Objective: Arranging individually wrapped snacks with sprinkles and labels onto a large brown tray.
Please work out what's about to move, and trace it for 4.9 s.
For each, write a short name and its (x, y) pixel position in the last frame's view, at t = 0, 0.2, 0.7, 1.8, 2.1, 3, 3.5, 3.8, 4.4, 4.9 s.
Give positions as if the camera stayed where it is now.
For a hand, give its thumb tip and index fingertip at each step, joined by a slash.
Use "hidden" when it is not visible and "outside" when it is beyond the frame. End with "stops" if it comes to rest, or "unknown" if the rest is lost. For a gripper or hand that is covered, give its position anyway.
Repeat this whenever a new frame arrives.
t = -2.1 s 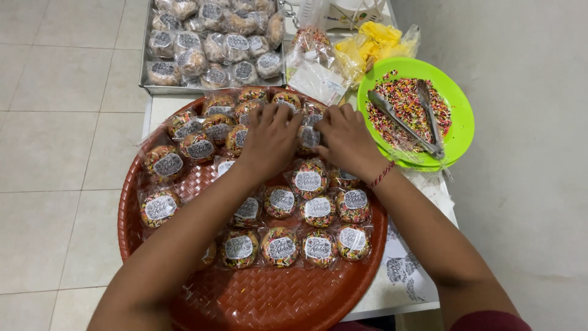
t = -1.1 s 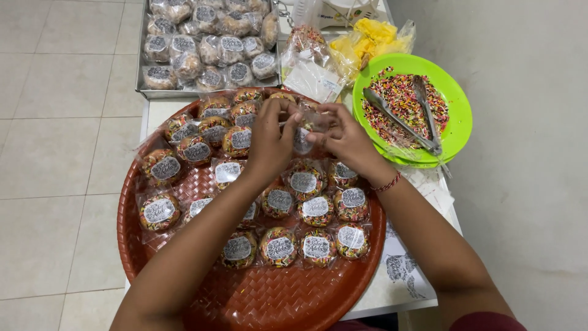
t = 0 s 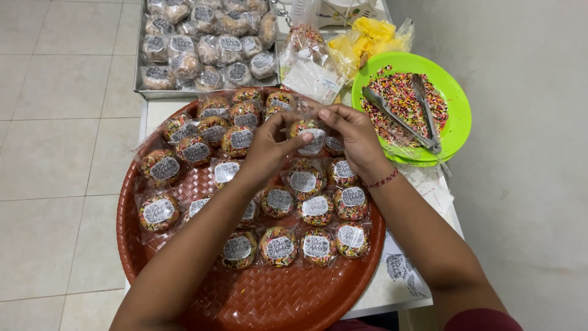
wrapped sprinkle snack with label: (308, 137) (303, 140) (304, 149) (296, 147) (297, 150) (292, 141) (304, 142) (308, 138) (308, 134) (304, 132)
left hand: (312, 136)/(303, 122) (308, 140)/(300, 125) (308, 148)/(304, 137) (299, 144)/(295, 131) (299, 146)/(295, 135) (298, 144)/(292, 128) (306, 152)/(284, 98) (309, 151)/(304, 100) (305, 150)/(326, 133) (302, 142)/(289, 127)
right hand: (321, 112)/(318, 113) (327, 111)/(325, 112) (330, 117)/(331, 109) (338, 98)/(324, 105) (326, 122)/(316, 119) (328, 108)/(323, 99) (309, 112)/(322, 100) (306, 124)/(313, 110) (307, 128)/(300, 118) (313, 123)/(305, 117)

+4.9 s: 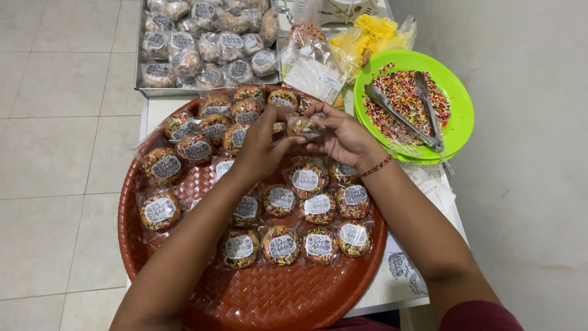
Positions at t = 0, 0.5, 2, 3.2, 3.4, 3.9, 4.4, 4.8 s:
wrapped sprinkle snack with label: (304, 129) (300, 126) (271, 133) stops
wrapped sprinkle snack with label: (307, 178) (307, 178) (307, 178) (326, 127) (317, 141) (309, 144) stops
wrapped sprinkle snack with label: (225, 170) (225, 170) (225, 170) (233, 170) (238, 171) (270, 149) (275, 151) (276, 151)
left hand: (302, 139)/(289, 123) (296, 132)/(283, 122) (259, 108)/(257, 97) (222, 176)/(221, 152) (225, 175)/(230, 151) (260, 153)/(262, 135) (267, 154)/(258, 136) (268, 153)/(259, 135)
right hand: (313, 119)/(306, 113) (295, 136)/(298, 105) (339, 117)/(335, 97) (332, 141)/(327, 117) (321, 151)/(323, 127) (316, 151)/(317, 130) (315, 186)/(310, 156) (313, 188)/(311, 153)

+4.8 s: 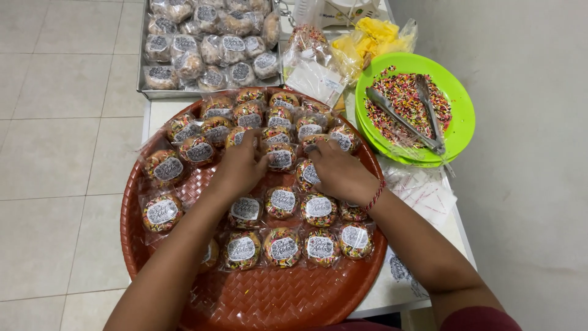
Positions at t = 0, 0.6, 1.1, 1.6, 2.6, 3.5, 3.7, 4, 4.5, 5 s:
wrapped sprinkle snack with label: (279, 156) (282, 153) (248, 159) (241, 159) (247, 155) stops
wrapped sprinkle snack with label: (309, 175) (279, 172) (278, 172) (278, 171) (278, 158) (279, 163) stops
wrapped sprinkle snack with label: (345, 172) (345, 172) (345, 172) (345, 172) (345, 172) (344, 174) (344, 175) (340, 172) (225, 176) (213, 166)
left hand: (271, 158)/(262, 139) (227, 146)/(222, 127) (235, 172)/(238, 145) (230, 168)/(231, 147) (236, 161)/(235, 135) (210, 144)/(208, 127) (206, 143)/(204, 126) (194, 149)/(191, 129) (197, 155)/(200, 137) (191, 152)/(194, 136)
right hand: (315, 193)/(313, 158) (290, 171)/(293, 145) (251, 167)/(249, 146) (284, 188)/(282, 156) (287, 170)/(286, 140) (354, 181)/(340, 157) (355, 182)/(345, 159) (351, 181)/(341, 155) (245, 173)/(226, 162) (230, 158)/(206, 152)

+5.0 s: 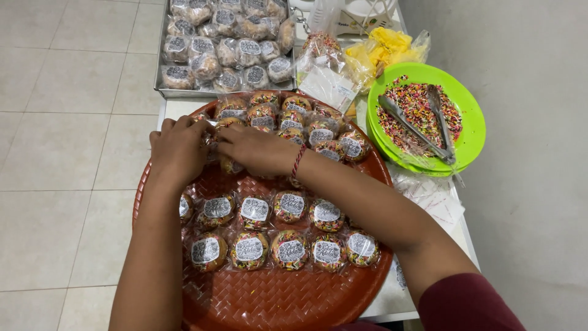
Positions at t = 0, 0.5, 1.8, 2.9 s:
left hand: (205, 149)/(209, 133) (220, 140)/(222, 126) (257, 170)/(260, 138) (231, 161)/(247, 142)
right hand: (243, 157)/(219, 149) (252, 145)/(244, 119) (304, 170)/(297, 137) (299, 172)/(299, 140)

